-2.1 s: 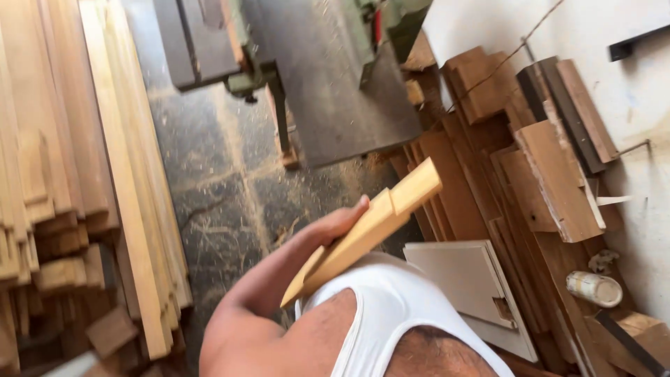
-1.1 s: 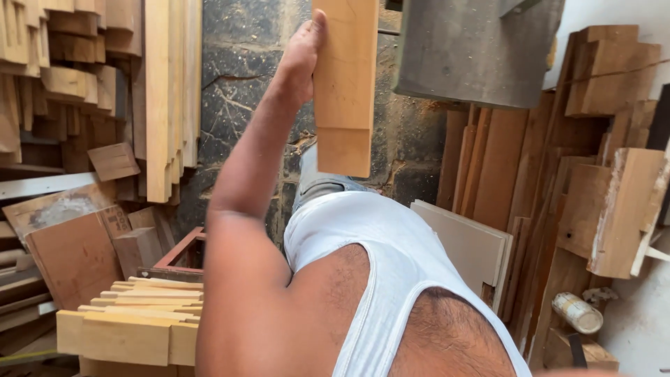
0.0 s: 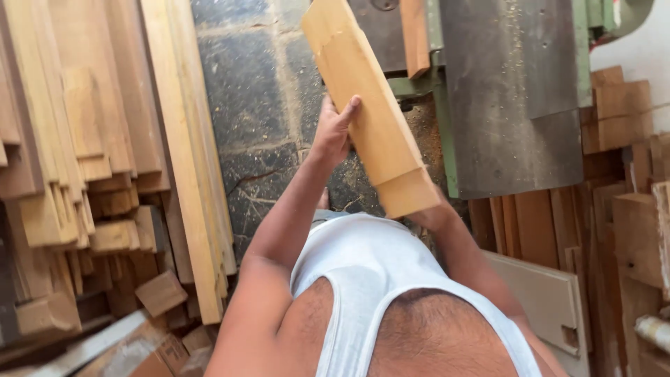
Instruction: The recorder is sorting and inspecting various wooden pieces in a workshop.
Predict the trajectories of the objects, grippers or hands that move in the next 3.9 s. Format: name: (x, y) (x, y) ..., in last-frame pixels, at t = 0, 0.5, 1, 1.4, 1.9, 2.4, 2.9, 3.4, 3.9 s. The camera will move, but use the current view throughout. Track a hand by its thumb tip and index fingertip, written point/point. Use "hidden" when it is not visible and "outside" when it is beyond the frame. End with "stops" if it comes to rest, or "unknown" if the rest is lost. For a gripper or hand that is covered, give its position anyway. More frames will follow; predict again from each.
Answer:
yellow wooden board with tenon ends: (368, 105) (397, 70) (391, 49) (388, 36) (377, 13) (371, 7) outside (379, 44) (388, 28)
left hand: (356, 96)/(355, 83) (391, 78)/(356, 54) (384, 46)/(353, 28) (380, 30)/(351, 14) (369, 9)/outside (364, 10)/(339, 0) (395, 40)/(383, 14) (359, 47)/(346, 36) (382, 26)/(364, 32)
right hand: (417, 164)/(383, 171) (440, 157)/(432, 148) (424, 143)/(409, 144) (417, 125)/(404, 128) (405, 95)/(392, 102) (402, 93)/(391, 100) (439, 134)/(429, 134) (424, 122)/(413, 124) (423, 116)/(407, 123)

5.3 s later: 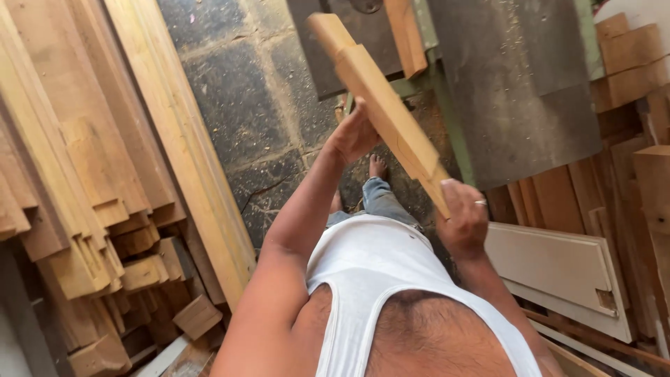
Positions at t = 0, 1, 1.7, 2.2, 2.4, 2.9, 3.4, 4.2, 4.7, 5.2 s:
yellow wooden board with tenon ends: (381, 111) (168, 148) (193, 78) stops
yellow wooden board with tenon ends: hidden hidden hidden hidden hidden hidden outside outside (357, 182) (479, 36)
left hand: (361, 100)/(387, 101) (174, 205)/(105, 202) (168, 179)/(126, 168) (275, 282)/(272, 292) (323, 286)/(324, 296) (379, 347)/(385, 339) outside outside (393, 244)/(396, 240) (467, 44)/(462, 35)
right hand: (435, 201)/(444, 181) (261, 246)/(253, 216) (286, 179)/(290, 160) (278, 184)/(269, 173) (271, 173)/(262, 163) (318, 174)/(305, 176) (322, 229)/(309, 216) (393, 347)/(373, 328) (428, 238)/(419, 226) (517, 115)/(517, 112)

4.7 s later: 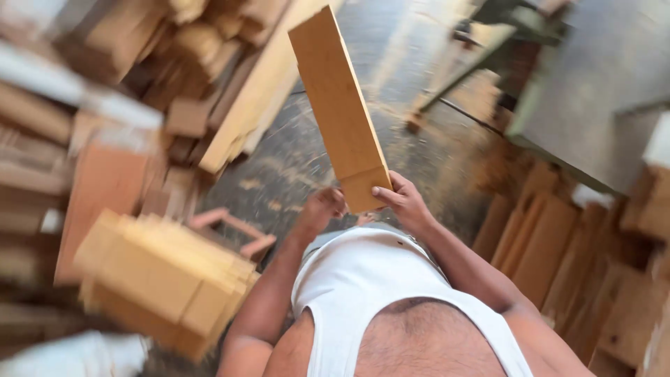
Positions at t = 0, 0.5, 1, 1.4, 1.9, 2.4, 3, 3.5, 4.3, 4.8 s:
yellow wooden board with tenon ends: (339, 110) (501, 56) (556, 9) (562, 5) outside (560, 24) outside (560, 9) (571, 2) (633, 44)
left hand: (338, 191)/(343, 193) (488, 57)/(488, 52) (552, 19)/outside (558, 10)/outside (559, 5)/outside (563, 19)/(547, 29) outside (557, 6)/outside (561, 5)/outside (586, 23)/(603, 3)
right hand: (373, 190)/(370, 181) (496, 133)/(497, 133) (551, 95)/(540, 91) (556, 81)/(541, 81) (564, 69)/(549, 71) (553, 107)/(533, 109) (567, 81)/(555, 79) (558, 80)/(540, 81) (560, 74)/(544, 77) (575, 106)/(559, 103)

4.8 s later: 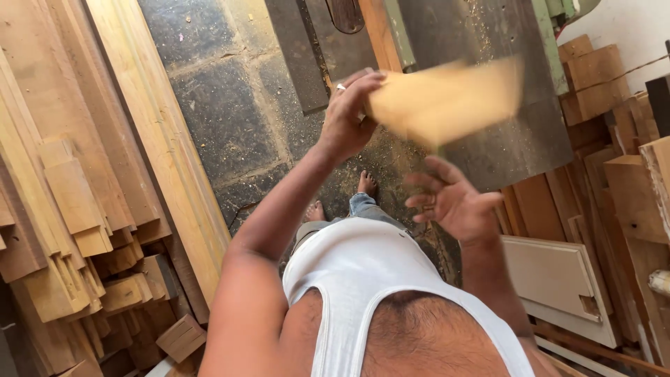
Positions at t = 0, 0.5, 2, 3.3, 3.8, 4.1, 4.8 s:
yellow wooden board with tenon ends: (442, 103) (372, 89) (338, 123) (111, 324) (260, 173) (347, 147) (374, 102)
left hand: (380, 108)/(379, 86) (368, 83)/(343, 70) (344, 142)/(358, 117) (154, 360)/(98, 360) (261, 218)/(222, 182) (344, 156)/(319, 132) (375, 112)/(340, 93)
right hand: (433, 178)/(422, 168) (414, 153)/(399, 155) (404, 204)/(407, 187) (214, 312)/(185, 301) (306, 249)/(303, 215) (374, 214)/(370, 205) (415, 179)/(405, 179)

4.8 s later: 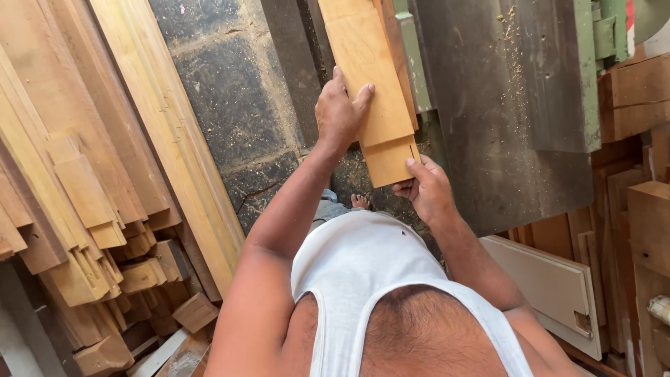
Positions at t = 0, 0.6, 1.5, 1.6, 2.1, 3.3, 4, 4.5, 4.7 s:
yellow wooden board with tenon ends: (370, 75) (387, 116) (178, 188) (178, 172) (147, 165) hidden hidden hidden hidden
yellow wooden board with tenon ends and pencil marks: outside outside outside outside outside outside outside (93, 278) (153, 182)
left hand: (370, 87)/(334, 66) (387, 117)/(358, 97) (206, 240)/(199, 182) (194, 227)/(160, 191) (208, 315)/(207, 318) outside outside (139, 293)/(129, 279) (186, 203)/(162, 173)
right hand: (412, 159)/(401, 159) (419, 188)/(410, 185) (248, 265)/(233, 230) (217, 229)/(216, 197) (155, 173)/(160, 166) (248, 200)/(246, 197) (238, 212)/(232, 201) (201, 290)/(188, 267) (250, 240)/(242, 214)

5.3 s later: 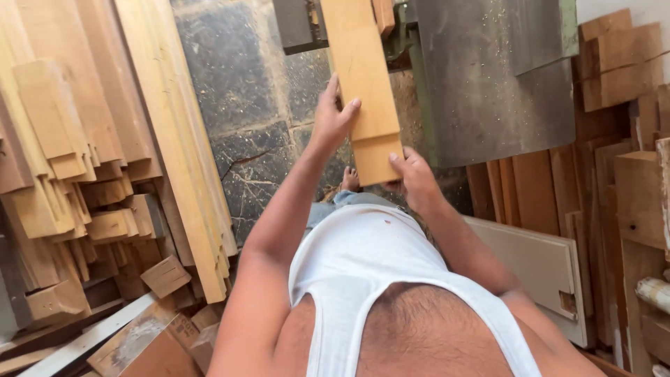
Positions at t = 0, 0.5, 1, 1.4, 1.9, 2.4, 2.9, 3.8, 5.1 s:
yellow wooden board with tenon ends and pencil marks: (362, 75) (390, 38) (395, 27) (391, 27) (397, 34) (402, 20) (411, 18) (409, 17) (404, 15)
left hand: (357, 100)/(333, 72) (388, 35)/(366, 26) (388, 28)/(362, 16) (384, 21)/outside outside (419, 49)/(373, 15) (404, 17)/(386, 14) (400, 18)/(374, 8) (395, 15)/(372, 5)
right hand: (392, 158)/(385, 157) (426, 124)/(412, 125) (428, 117)/(416, 118) (422, 119)/(426, 115) (428, 118)/(434, 112) (426, 111)/(422, 112) (445, 99)/(433, 103) (443, 96)/(429, 103) (437, 93)/(425, 99)

